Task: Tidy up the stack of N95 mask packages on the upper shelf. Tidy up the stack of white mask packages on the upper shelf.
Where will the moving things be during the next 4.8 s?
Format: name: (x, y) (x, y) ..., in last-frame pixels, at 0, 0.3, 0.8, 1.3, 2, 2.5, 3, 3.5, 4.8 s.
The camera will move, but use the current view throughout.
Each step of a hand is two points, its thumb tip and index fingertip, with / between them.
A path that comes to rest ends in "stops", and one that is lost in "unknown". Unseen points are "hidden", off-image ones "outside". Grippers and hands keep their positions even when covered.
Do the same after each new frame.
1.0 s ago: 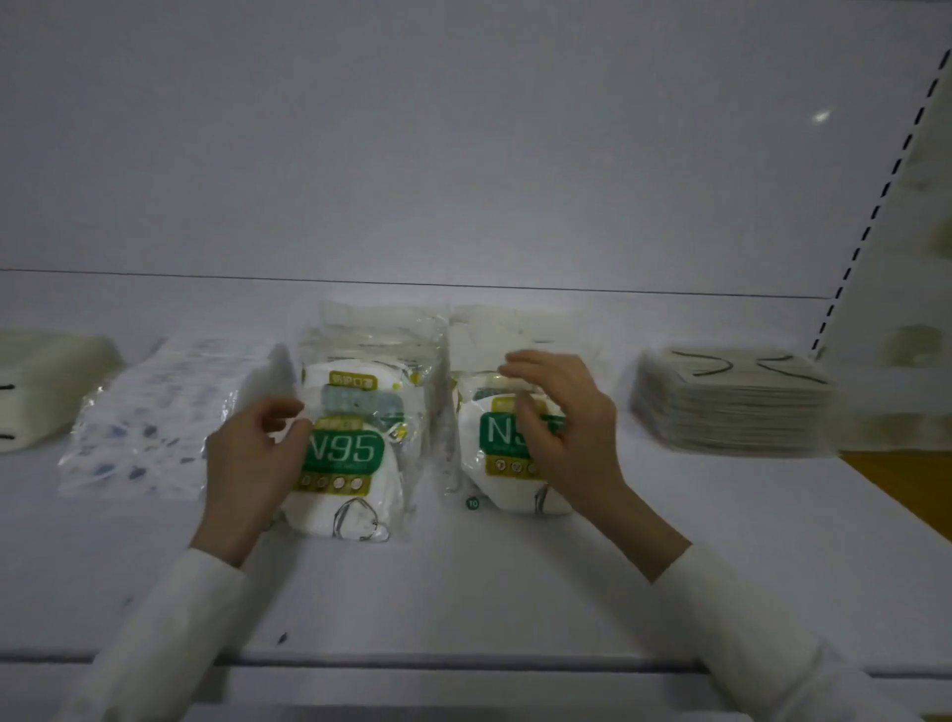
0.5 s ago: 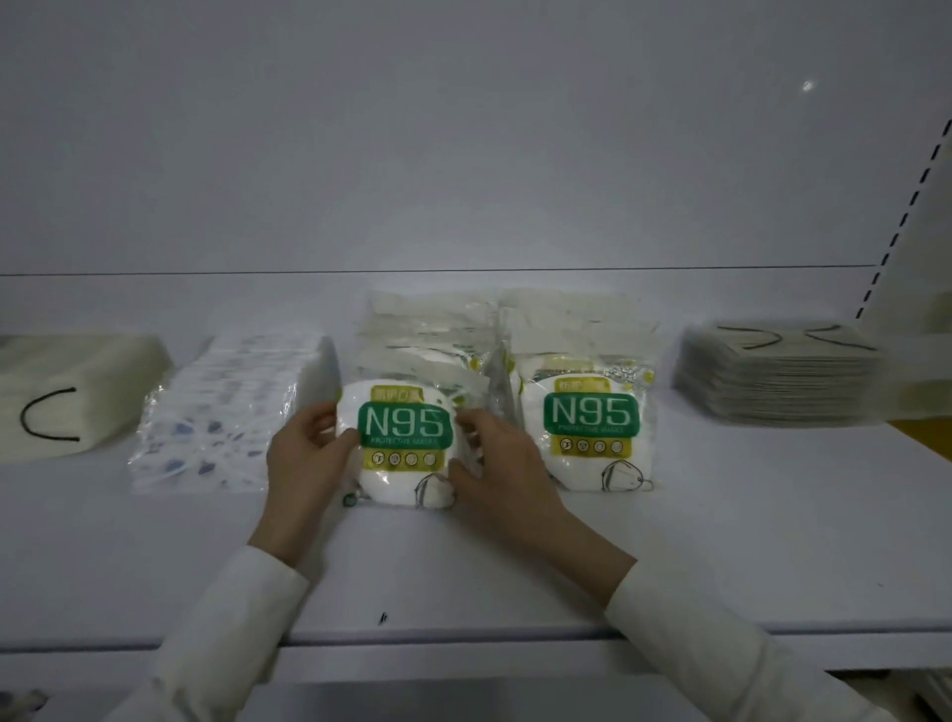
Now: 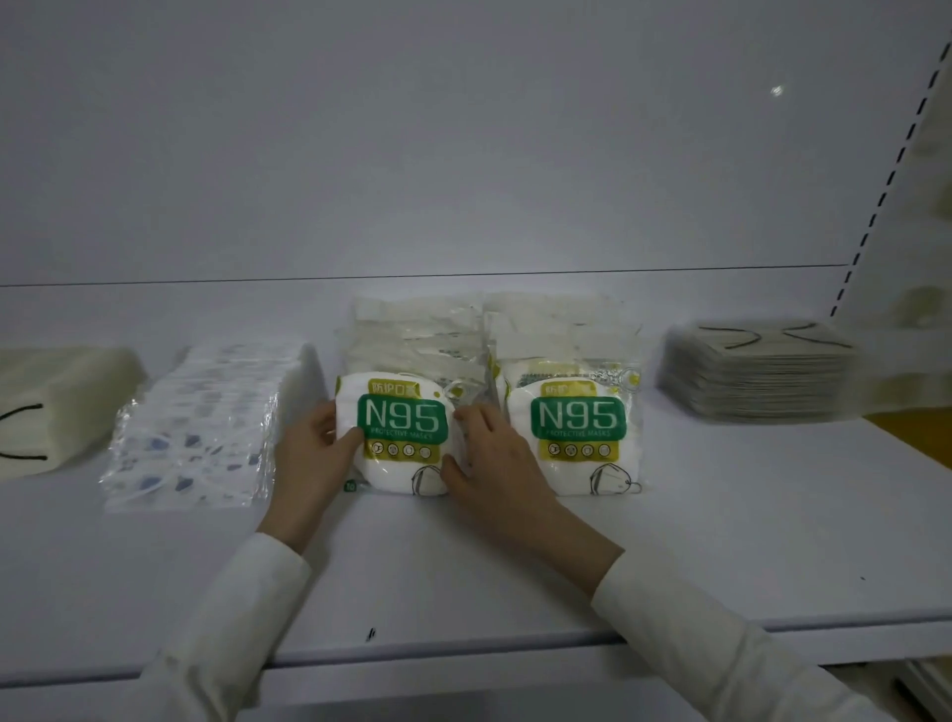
stack of white mask packages with black ear loops: (762, 369) (762, 369) (762, 369) (762, 369) (762, 369) (763, 373) (766, 372) (777, 350) (751, 394)
left hand: (359, 429)/(366, 404) (362, 429)/(350, 402) (419, 391)/(419, 368) (815, 406)/(794, 395) (862, 332)/(846, 331) (729, 329)/(686, 360) (753, 348)/(723, 362) (753, 356)/(735, 340) (698, 341)/(702, 359)
right hand: (449, 446)/(453, 407) (447, 446)/(454, 408) (520, 437)/(516, 397) (829, 433)/(813, 380) (939, 382)/(921, 339) (843, 316)/(824, 346) (824, 349)/(819, 368) (849, 353)/(816, 351) (817, 357)/(779, 355)

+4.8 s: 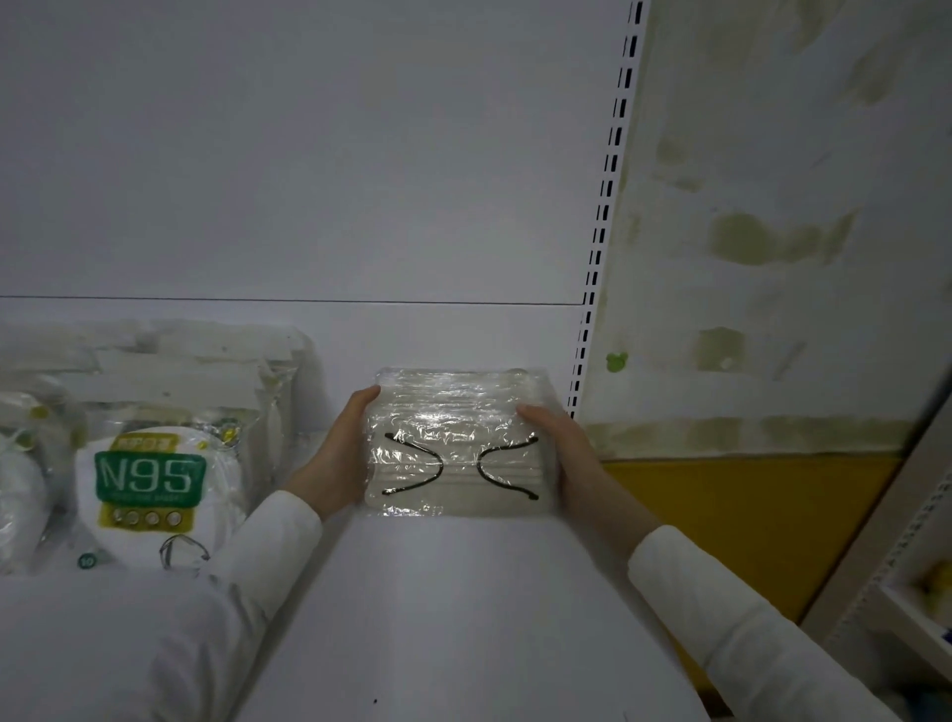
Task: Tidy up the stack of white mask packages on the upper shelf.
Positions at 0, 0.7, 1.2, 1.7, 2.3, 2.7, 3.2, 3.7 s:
left hand: (387, 385)/(416, 403) (379, 376)/(401, 402) (369, 379)/(409, 405) (376, 385)/(401, 409) (375, 388)/(394, 411) (370, 386)/(412, 409) (383, 404)/(384, 411) (418, 396)/(418, 380)
right hand: (509, 409)/(509, 400) (522, 383)/(522, 388) (530, 383)/(519, 394) (524, 388)/(527, 403) (509, 422)/(541, 404) (510, 424)/(519, 407) (515, 411)/(551, 398) (554, 411)/(598, 365)

